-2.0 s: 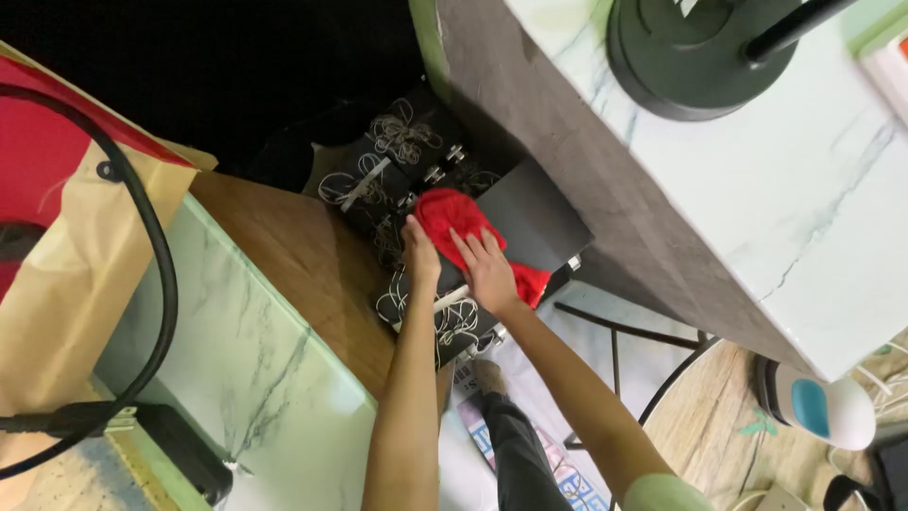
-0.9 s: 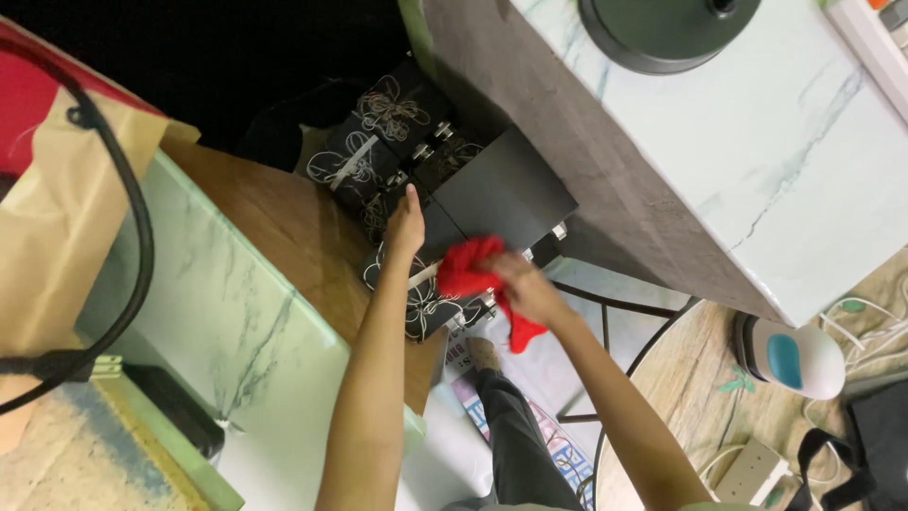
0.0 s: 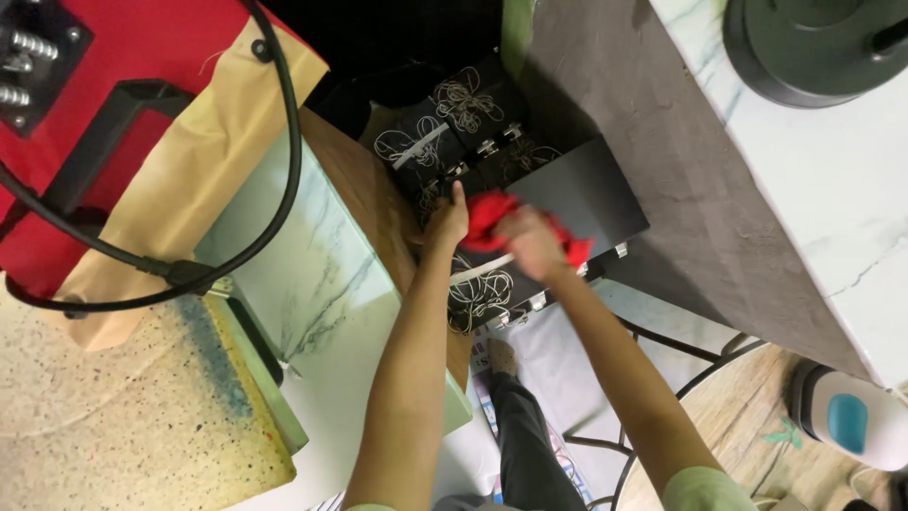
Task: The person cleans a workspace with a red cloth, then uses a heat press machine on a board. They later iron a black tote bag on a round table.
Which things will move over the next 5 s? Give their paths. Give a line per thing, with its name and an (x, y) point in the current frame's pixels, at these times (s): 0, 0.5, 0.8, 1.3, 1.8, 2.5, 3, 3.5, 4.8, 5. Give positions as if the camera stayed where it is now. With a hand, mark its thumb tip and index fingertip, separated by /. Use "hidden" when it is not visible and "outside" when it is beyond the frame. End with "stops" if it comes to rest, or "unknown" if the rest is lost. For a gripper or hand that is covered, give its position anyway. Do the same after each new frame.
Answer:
red cloth: (508, 227) (556, 240) (535, 298) (518, 255) (514, 271) (531, 204) (452, 227) (426, 222) (470, 273) (467, 278)
left hand: (455, 182)/(444, 201) (483, 241)/(472, 218) (473, 249)/(469, 243) (472, 242)/(469, 237) (474, 240)/(472, 234) (518, 276)/(480, 251) (498, 296)/(484, 277) (496, 307)/(481, 277) (436, 285)/(430, 265) (432, 284)/(430, 265)
right hand: (510, 245)/(499, 236) (536, 272)/(530, 251) (534, 304)/(527, 289) (526, 272)/(520, 251) (514, 299)/(497, 279) (536, 243)/(535, 210) (448, 255)/(446, 248) (439, 254)/(434, 245) (492, 292)/(472, 272) (461, 304)/(445, 283)

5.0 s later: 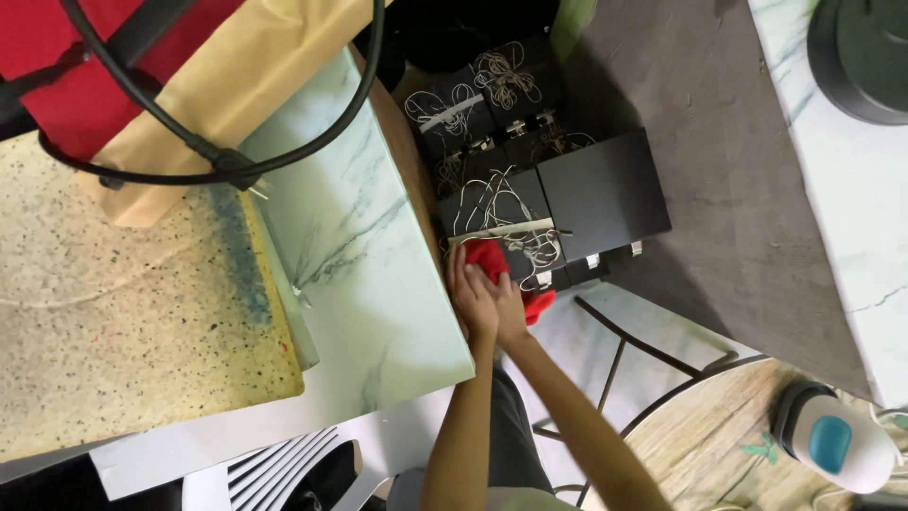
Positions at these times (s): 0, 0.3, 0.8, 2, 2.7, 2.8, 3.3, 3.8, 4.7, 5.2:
red cloth: (492, 267) (491, 255) (498, 280) (466, 248) (567, 147) (575, 142) (532, 182) (616, 171) (641, 248) (641, 248)
red heat press machine: (142, 60) (142, 60) (142, 60) (142, 60) (142, 60) (142, 60) (142, 60) (142, 60) outside outside
left hand: (465, 265)/(464, 247) (464, 266)/(459, 247) (460, 271)/(454, 249) (521, 298)/(510, 275) (541, 264)/(530, 225) (545, 260)/(527, 222) (528, 282)/(508, 243) (556, 273)/(531, 239) (263, 316)/(213, 271) (273, 335)/(153, 296)
right hand: (482, 292)/(469, 269) (486, 274)/(499, 273) (510, 290)/(493, 276) (493, 268)/(475, 269) (577, 166)/(570, 140) (585, 165)/(582, 124) (545, 201)/(526, 187) (626, 200)/(635, 164) outside (420, 85)/(454, 61)

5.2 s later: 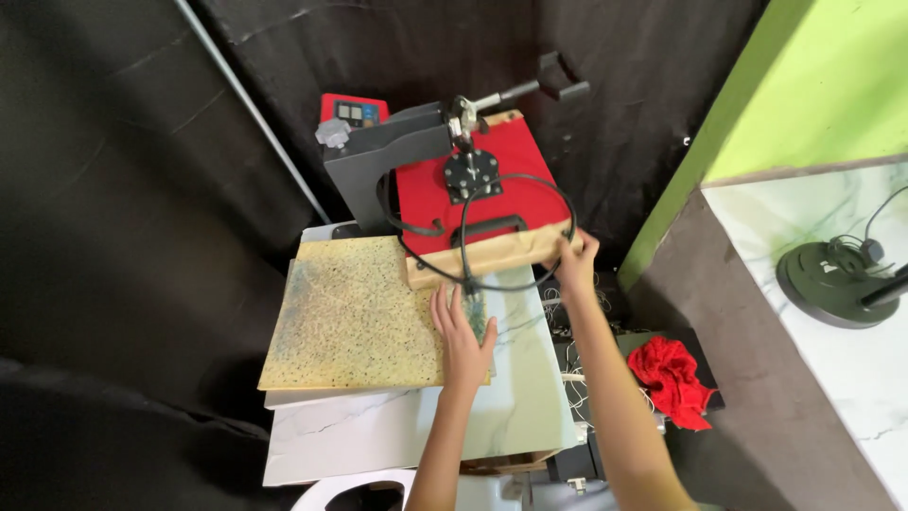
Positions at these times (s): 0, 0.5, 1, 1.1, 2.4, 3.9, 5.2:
red heat press machine: (474, 185) (471, 225) (478, 223) (473, 223) (432, 252) (369, 278) (357, 252)
black power cord: (504, 241) (480, 287) (455, 302) (447, 308) (270, 254) (294, 249) (294, 280)
left hand: (494, 322)/(457, 287) (469, 358)/(465, 338) (421, 360)/(398, 339) (407, 342)/(376, 314) (229, 308)/(229, 301) (233, 293)/(230, 285) (239, 308)/(232, 300)
right hand: (560, 239)/(575, 233) (522, 320)/(545, 312) (559, 288)/(552, 280) (553, 289)/(547, 281) (440, 315)/(448, 300) (326, 412)/(316, 326) (319, 394)/(317, 306)

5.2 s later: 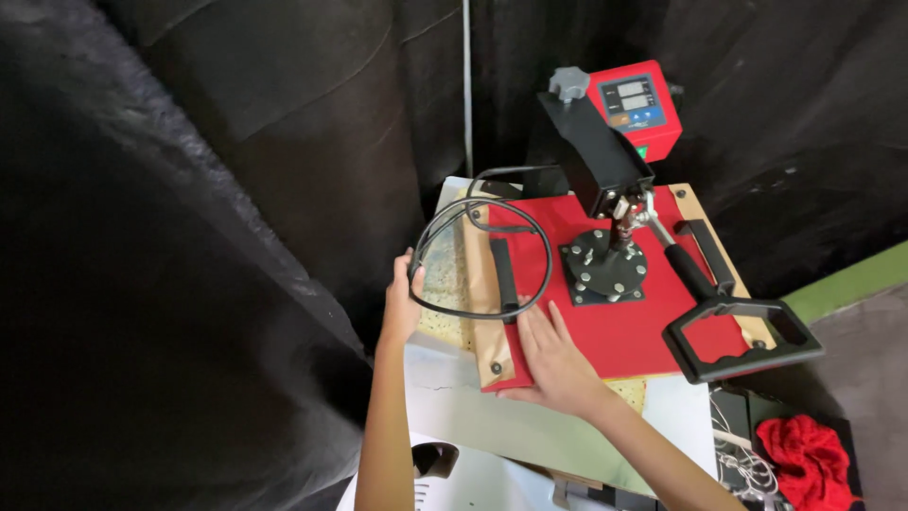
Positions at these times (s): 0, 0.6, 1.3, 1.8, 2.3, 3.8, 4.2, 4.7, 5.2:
red heat press machine: (602, 270) (591, 270) (612, 286) (612, 285) (636, 261) (649, 248) (647, 241) (660, 211) (668, 153)
black power cord: (480, 255) (462, 235) (474, 250) (473, 251) (474, 264) (478, 270) (483, 268) (500, 282) (552, 262)
left hand: (421, 268)/(414, 257) (412, 267)/(401, 258) (418, 271)/(407, 260) (420, 276)/(406, 263) (421, 282)/(402, 270) (428, 287)/(401, 272) (437, 290)/(408, 271) (450, 299)/(430, 277) (474, 283)/(442, 253)
right hand: (498, 395)/(522, 305) (488, 307)/(500, 269) (539, 343)/(535, 301) (533, 338)/(530, 296) (607, 330)/(589, 292) (571, 400)/(569, 368) (566, 273)/(591, 265) (606, 262)/(628, 253) (651, 211)/(665, 203)

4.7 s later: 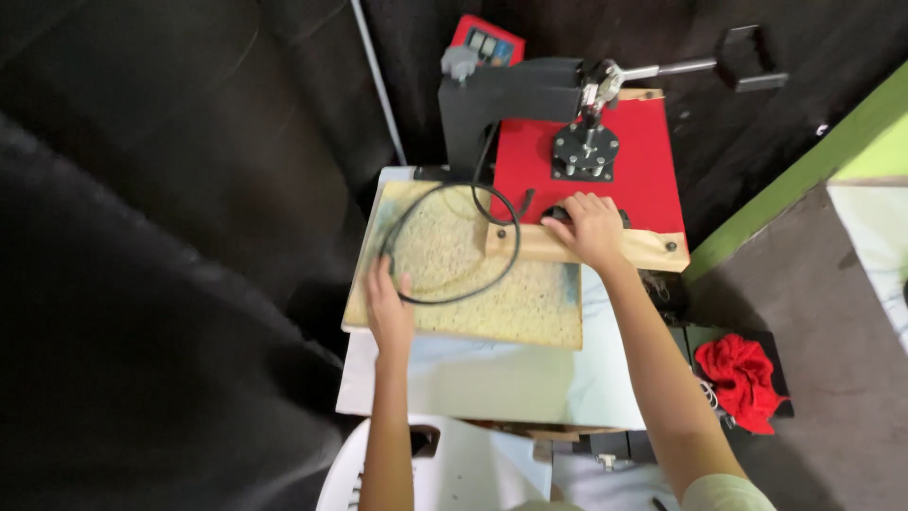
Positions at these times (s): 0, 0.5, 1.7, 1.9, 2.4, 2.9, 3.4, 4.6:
red heat press machine: (583, 160) (583, 111) (591, 110) (591, 110) (586, 92) stops
black power cord: (450, 243) (489, 231) stops
left hand: (407, 274)/(386, 257) (429, 257)/(394, 233) (385, 259)/(368, 258) (410, 252)/(382, 237) (430, 245)/(415, 230) (429, 246)/(414, 231) (404, 252)/(379, 248) (489, 238)/(466, 215)
right hand: (546, 216)/(564, 205) (579, 166)/(590, 158) (565, 240)/(591, 200) (538, 209)/(557, 180) (563, 192)/(574, 166) (578, 192)/(587, 159) (585, 253)/(607, 229) (597, 222)/(613, 209)

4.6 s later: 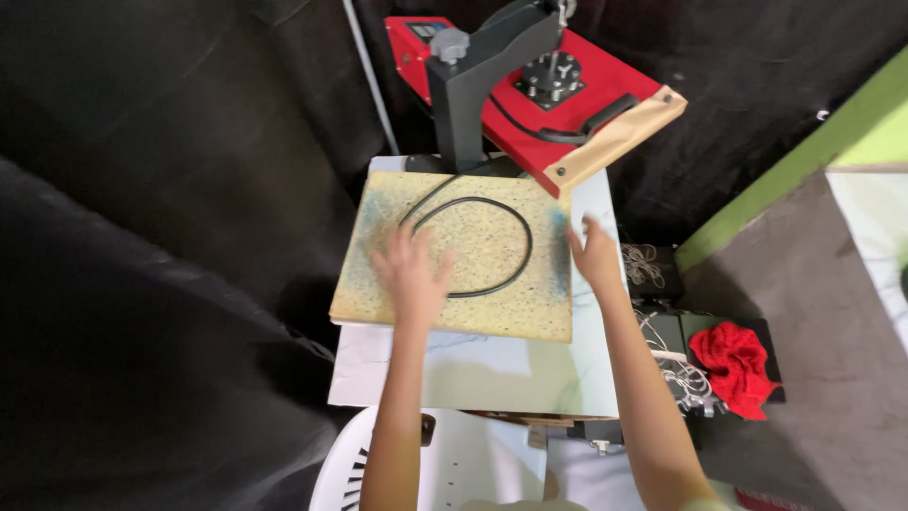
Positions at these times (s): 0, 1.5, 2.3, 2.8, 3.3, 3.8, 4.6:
red heat press machine: (550, 95) (532, 74) (538, 78) (544, 79) (553, 69) (558, 75) (554, 90)
left hand: (452, 254)/(428, 230) (461, 248)/(434, 228) (408, 252)/(356, 245) (559, 272)/(528, 221) (589, 253)/(581, 199) (592, 254)/(582, 202) (588, 232)/(572, 184)
right hand: (569, 230)/(585, 217) (568, 154)/(559, 167) (548, 201)/(573, 179) (590, 177)/(586, 174) (580, 145)/(582, 159) (583, 151)/(584, 163) (596, 151)/(578, 170)

